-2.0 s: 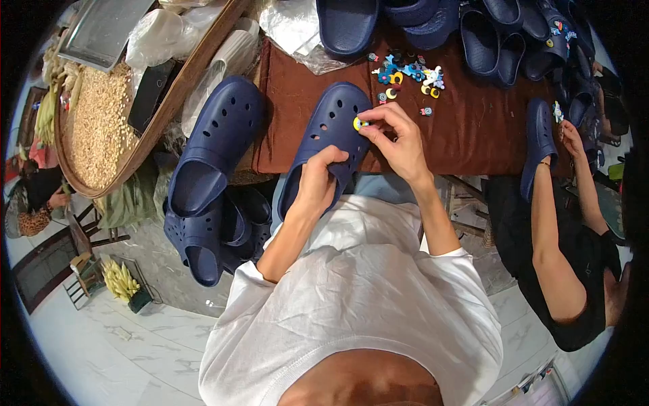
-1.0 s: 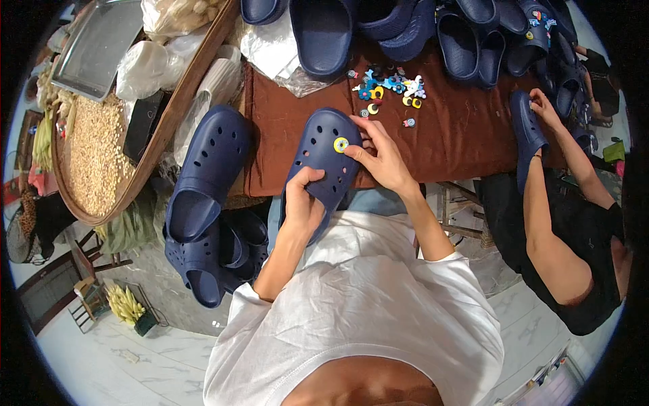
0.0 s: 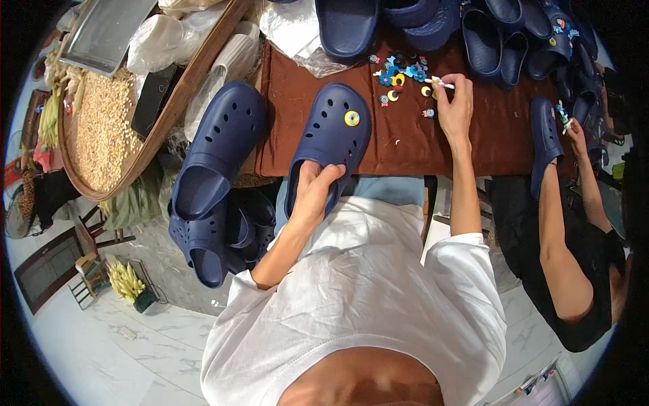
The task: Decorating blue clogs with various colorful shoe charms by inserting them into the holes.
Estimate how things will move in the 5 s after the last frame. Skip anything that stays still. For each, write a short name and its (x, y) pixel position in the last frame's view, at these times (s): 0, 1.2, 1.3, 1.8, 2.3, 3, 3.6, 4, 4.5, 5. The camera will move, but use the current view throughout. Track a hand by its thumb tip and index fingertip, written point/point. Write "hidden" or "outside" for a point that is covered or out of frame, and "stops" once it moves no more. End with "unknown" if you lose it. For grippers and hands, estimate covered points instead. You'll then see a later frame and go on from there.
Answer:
navy blue clog: (329, 142) (333, 139) (332, 139) (329, 138) (322, 135) (323, 134) (323, 139) (319, 149) (317, 157) (312, 151)
round yellow and blue charm: (352, 119) (363, 119) (367, 120) (362, 114) (355, 113) (356, 113) (364, 125) (366, 137) (363, 144) (358, 142)
white cartoon character charm: (439, 83) (359, 154) (359, 154) (354, 146) (349, 140) (348, 146) (354, 158) (356, 165) (354, 172) (347, 169)
lavender heart charm: hidden (382, 144) (383, 145) (387, 141) (401, 100) (394, 106) (366, 108) (368, 124) (366, 128) (360, 127)
left hand: (340, 166)/(340, 147) (364, 162)/(353, 143) (366, 161)/(354, 145) (359, 149)/(349, 136) (351, 143)/(342, 130) (327, 126)/(340, 107) (338, 154)/(343, 146) (354, 175)/(350, 151) (342, 177)/(345, 180) (338, 172)/(343, 169)
right hand: (437, 84)/(445, 79) (366, 151)/(367, 143) (366, 153)/(370, 146) (380, 144)/(377, 133) (401, 107)/(401, 93) (393, 110)/(396, 102) (369, 114)/(368, 105) (370, 126)/(368, 119) (366, 130)/(370, 103) (359, 131)/(360, 105)

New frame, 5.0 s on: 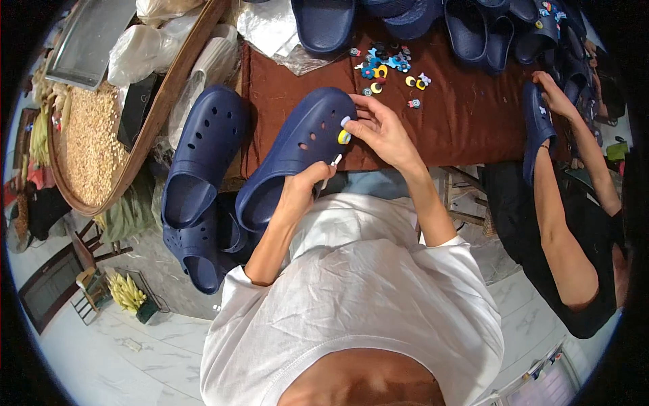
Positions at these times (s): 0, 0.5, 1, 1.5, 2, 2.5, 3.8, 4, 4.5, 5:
navy blue clog: (298, 149) (309, 142) (310, 143) (307, 148) (301, 155) (302, 156) (311, 151) (310, 152) (303, 149) (302, 156)
round yellow and blue charm: (344, 137) (348, 129) (358, 132) (361, 135) (356, 146) (357, 156) (348, 145) (349, 143) hidden hidden
lavender heart charm: (346, 122) (348, 115) (360, 117) hidden hidden hidden (351, 130) (351, 128) (357, 129) (363, 131)
pink and blue candy charm: (414, 104) (414, 105) (365, 104) (349, 110) (354, 122) (358, 134) (332, 121) (333, 119) (347, 115) (354, 127)
lavender bear charm: (424, 78) (424, 78) (424, 78) (424, 78) (424, 78) (424, 78) (427, 79) (429, 82) (343, 131) (344, 139)
left hand: (325, 169)/(331, 165) (321, 153)/(318, 140) (332, 153)/(331, 139) (339, 155)/(339, 144) (338, 170)/(341, 150) (331, 180)/(333, 158) (299, 145)/(314, 139) (301, 144)/(317, 137) (325, 150)/(331, 141) (333, 164)/(337, 160)
right hand: (345, 125)/(344, 99) (415, 108)/(416, 97) (369, 112)/(367, 100) (357, 115)/(355, 101) (357, 127)/(356, 118) (356, 139)/(360, 105) (428, 80)/(429, 76) (429, 84)/(432, 81) (349, 135)/(350, 127) (347, 140)/(368, 124)

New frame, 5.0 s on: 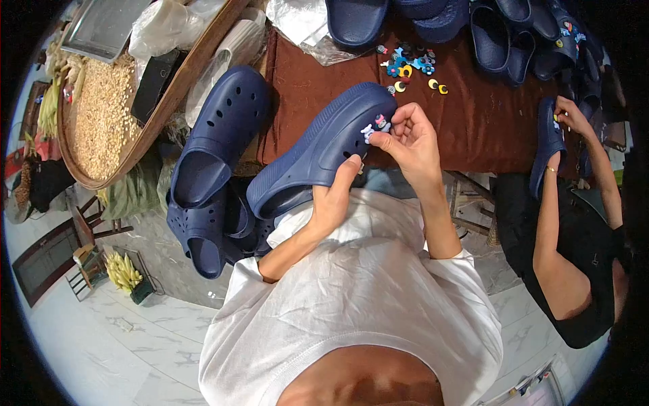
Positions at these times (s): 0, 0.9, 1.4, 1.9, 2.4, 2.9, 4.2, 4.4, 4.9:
navy blue clog: (322, 145) (332, 143) (328, 151) (324, 143) (329, 133) (331, 130) (337, 126) (336, 129) (335, 123)
white cartoon character charm: (360, 164) (356, 167) (357, 169) (357, 167) (357, 166) (355, 161) (371, 149) (370, 150) (367, 152)
lavender heart charm: (386, 127) (377, 122) (377, 125) (384, 124) (391, 123) (390, 121) (395, 105) (401, 111) (402, 111)
pink and blue candy charm: (380, 121) (362, 110) (361, 114) (378, 114) (379, 114) (379, 109) (384, 95) (393, 103) (394, 102)
lavender bear charm: (368, 132) (352, 124) (347, 133) (360, 127) (362, 123) (364, 116) (370, 109) (381, 115) (383, 112)
yellow square charm: (442, 89) (444, 90) (433, 111) (352, 140) (350, 133) (350, 122) (360, 118) (362, 119) (367, 123)
pale yellow round charm: (433, 84) (433, 84) (433, 84) (433, 84) (433, 84) (433, 84) (383, 129) (361, 135) (355, 130)
left hand: (353, 156)/(357, 153) (330, 139)/(342, 128) (329, 142)/(338, 134) (348, 148)/(345, 132) (352, 139)/(345, 125) (352, 126)/(349, 119) (344, 136)/(353, 128) (356, 146)/(360, 135) (362, 136)/(357, 123)
right hand: (369, 135)/(390, 120) (438, 96)/(447, 82) (437, 111)/(437, 103) (359, 138)/(361, 130) (366, 138)/(361, 128) (364, 140)/(360, 127) (390, 124)/(384, 120) (370, 131)/(366, 124) (380, 134)/(373, 122)

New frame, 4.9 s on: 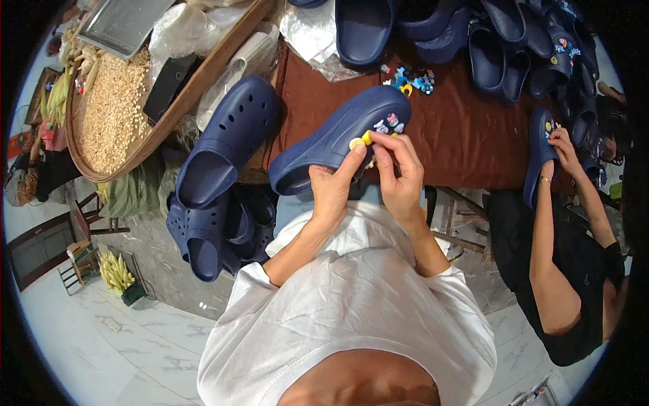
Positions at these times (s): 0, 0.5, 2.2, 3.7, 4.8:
navy blue clog: (339, 136) (344, 136) outside outside outside
navy blue clog: (226, 140) (226, 140) (226, 140) (226, 140) (335, 159)
white cartoon character charm: (366, 166) (363, 167) outside hidden hidden
pink and blue candy charm: (392, 120) (377, 117) hidden hidden hidden
lavender bear charm: (381, 126) (365, 125) hidden hidden hidden
yellow square charm: (367, 137) (349, 131) hidden hidden hidden
pale yellow round charm: (356, 144) (335, 135) hidden hidden hidden
left hand: (362, 149)/(358, 138) (336, 135)/(339, 131) outside (228, 169)/(218, 169) (341, 147)/(346, 143)
right hand: (379, 148)/(373, 137) (408, 150)/(409, 140) (404, 130)/(406, 124) (406, 128)/(405, 121) (412, 100)/(414, 94)

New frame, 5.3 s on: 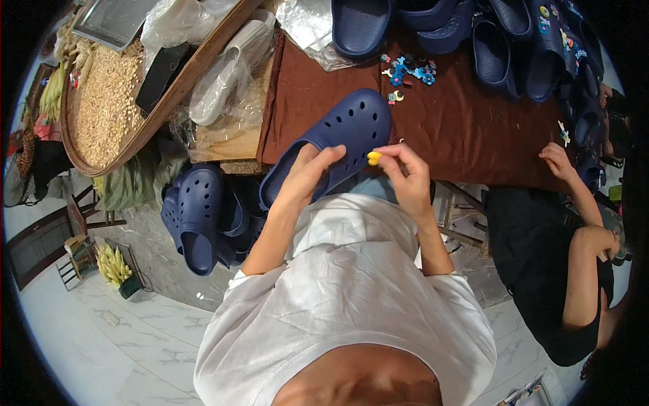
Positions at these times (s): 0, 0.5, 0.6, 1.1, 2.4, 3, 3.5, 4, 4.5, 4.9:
yellow heart charm: (374, 157) (347, 168) stops
pale yellow round charm: (398, 96) (398, 96) (398, 96) (398, 96) (402, 99) (373, 152) (400, 108) stops
small dark pink charm: hidden hidden hidden hidden hidden hidden hidden hidden (408, 80) (393, 110)
left hand: (341, 149)/(342, 141) (347, 173)/(342, 161) (350, 175)/(344, 157) (353, 169)/(344, 153) (357, 156)/(351, 140) (349, 146)/(349, 146) (353, 151)/(349, 146) (364, 176)/(351, 151) (361, 165)/(347, 146) (357, 162)/(347, 150)
right hand: (381, 156)/(376, 152) (353, 169)/(351, 165) (353, 168)/(352, 163) (357, 167)/(355, 162) (403, 102)/(407, 95) (382, 146)/(377, 142) (403, 106)/(404, 101) (407, 84)/(416, 80) (407, 83)/(413, 79) (401, 118)/(401, 112)

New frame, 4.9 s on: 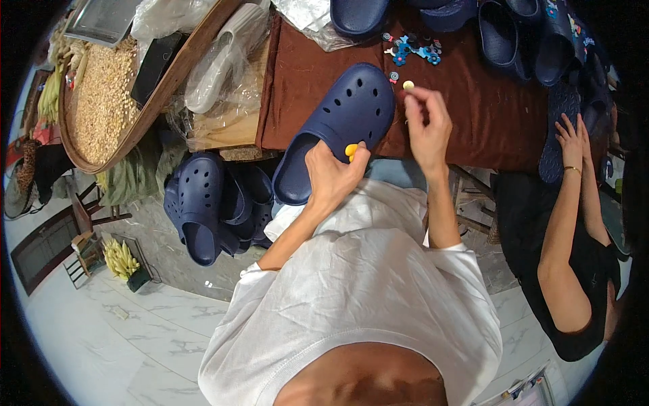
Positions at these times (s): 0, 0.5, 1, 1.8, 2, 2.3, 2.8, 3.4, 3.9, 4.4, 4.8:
small dark pink charm: (399, 89) (370, 142) (368, 144) (365, 144) (364, 144) (363, 144) (368, 141) (361, 145) (361, 146) (363, 149) (367, 147)
left hand: (361, 143)/(351, 131) (360, 139)/(353, 132) (368, 148)/(359, 137) (366, 149)/(360, 138) (364, 150)/(359, 139) (364, 149)/(357, 138) (364, 153)/(359, 135) (349, 153)/(355, 134) (346, 150)/(354, 132) (349, 154)/(356, 136) (351, 153)/(360, 134)
right hand: (408, 98)/(407, 91) (378, 145)/(377, 134) (376, 146)/(371, 141) (370, 145)/(374, 145) (369, 145)/(373, 146) (369, 144)/(372, 146) (372, 146)/(376, 140) (363, 155)/(368, 134) (366, 156)/(362, 139) (368, 157)/(367, 144) (370, 152)/(370, 139)

